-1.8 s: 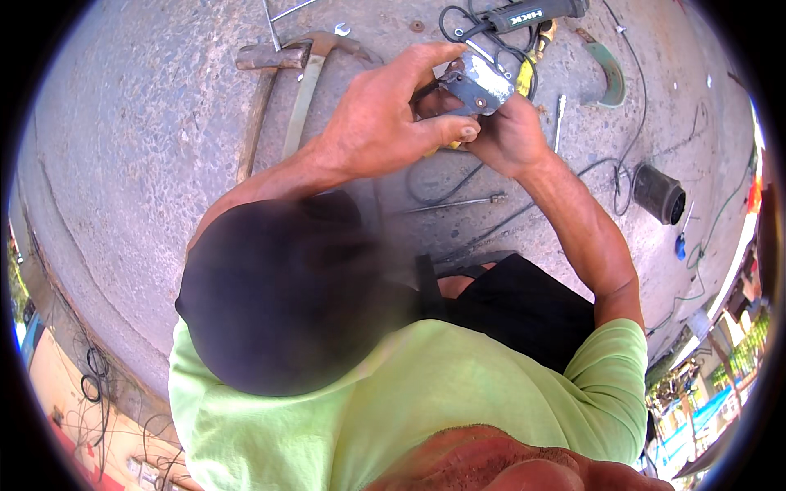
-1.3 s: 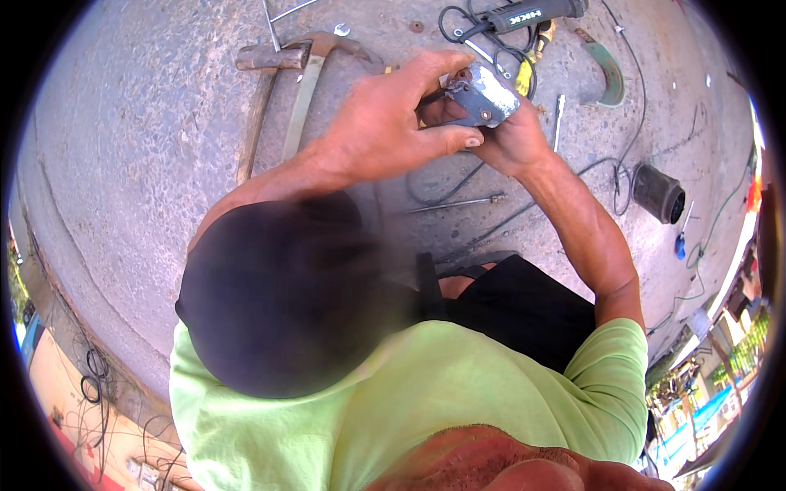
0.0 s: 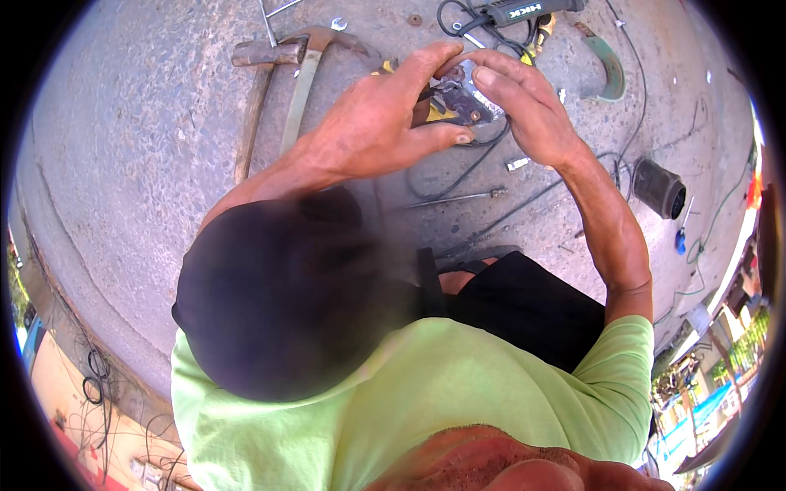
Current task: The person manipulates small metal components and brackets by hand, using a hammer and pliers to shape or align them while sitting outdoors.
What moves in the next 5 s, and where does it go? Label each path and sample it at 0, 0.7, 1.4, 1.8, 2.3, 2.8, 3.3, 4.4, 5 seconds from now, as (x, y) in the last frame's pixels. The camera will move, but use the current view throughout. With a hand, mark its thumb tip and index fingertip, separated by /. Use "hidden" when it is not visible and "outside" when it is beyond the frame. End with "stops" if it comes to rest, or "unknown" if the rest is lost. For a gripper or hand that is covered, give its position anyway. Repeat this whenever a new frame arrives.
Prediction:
metal bracket with long dark arms: (462, 98) (460, 93) (458, 94) (458, 100) (457, 96) (444, 78) (433, 77) (381, 68) (384, 57)
left hand: (454, 135)/(451, 44) (444, 134)/(452, 45) (440, 136)/(446, 53) (440, 141)/(450, 56) (439, 137)/(446, 55) (434, 123)/(424, 50) (429, 118)/(405, 67) (385, 58)/(384, 62) (388, 47)/(388, 49)
right hand: (479, 75)/(449, 73) (496, 71)/(450, 60) (489, 81)/(452, 59) (475, 82)/(434, 60) (467, 86)/(444, 63) (487, 74)/(454, 57) (434, 89)/(433, 81) (438, 69)/(441, 65) (407, 96)/(411, 81)

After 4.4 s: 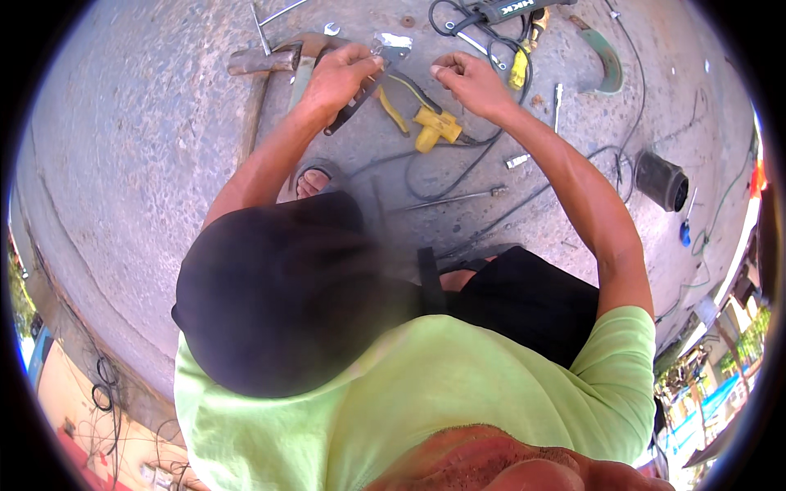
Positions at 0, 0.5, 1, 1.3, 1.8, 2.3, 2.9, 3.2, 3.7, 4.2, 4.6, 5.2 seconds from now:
metal bracket with long dark arms: (376, 71) (378, 60) (375, 55) (390, 47) (403, 42) (405, 40) (402, 40) (403, 38) (405, 53) (396, 53) stops
yellow-handled pliers: (397, 95) (390, 95) (354, 145) stops
left hand: (379, 61)/(378, 65) (382, 50)/(382, 52) (377, 46)/(381, 48) (389, 34)/(393, 42) (405, 34)/(397, 31) (401, 31)/(392, 36) (399, 35)/(387, 34) (399, 34)/(387, 31) (408, 69)/(394, 38) (399, 48)/(407, 56) (398, 50)/(405, 59) (396, 52)/(400, 60)
right hand: (432, 70)/(435, 66) (404, 98)/(407, 83) (383, 111)/(386, 99) (418, 49)/(426, 20) (433, 42)/(444, 14) (418, 31)/(431, 10) (409, 34)/(426, 16) (408, 31)/(428, 13) (416, 48)/(434, 36) (427, 35)/(423, 37) (419, 40)/(416, 50) (414, 42)/(410, 52)

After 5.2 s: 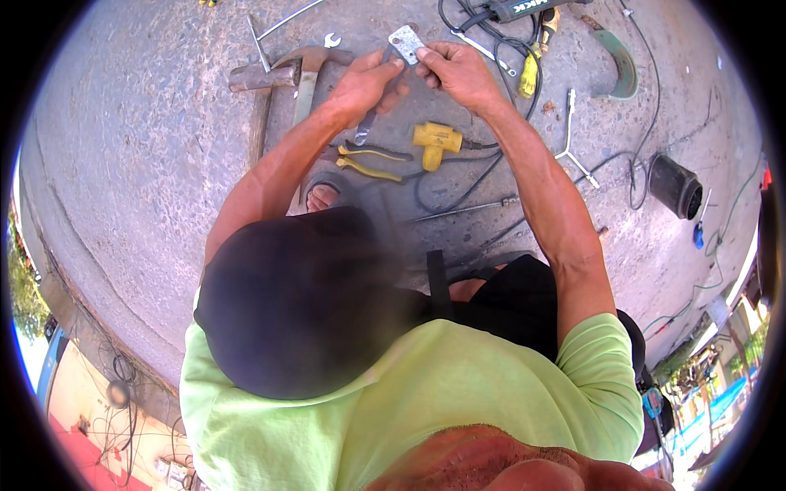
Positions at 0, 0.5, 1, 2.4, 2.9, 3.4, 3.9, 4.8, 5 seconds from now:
metal bracket with long dark arms: (395, 66) (391, 68) (391, 64) (398, 50) (399, 49) (404, 47) (417, 41) (406, 43) (405, 45)
left hand: (399, 62)/(403, 69) (398, 66)/(400, 73) (404, 67)/(396, 77) (395, 69)/(381, 41) (395, 68)/(382, 41) (397, 66)/(386, 38) (367, 71)/(374, 70) (381, 60)/(377, 66) (379, 61)/(375, 65)
right hand: (417, 51)/(414, 60) (413, 56)/(412, 65) (413, 54)/(411, 62) (429, 38)/(420, 45) (422, 42)/(419, 41) (428, 41)/(425, 42) (452, 30)/(447, 31) (436, 32)/(431, 33) (435, 33)/(430, 34)

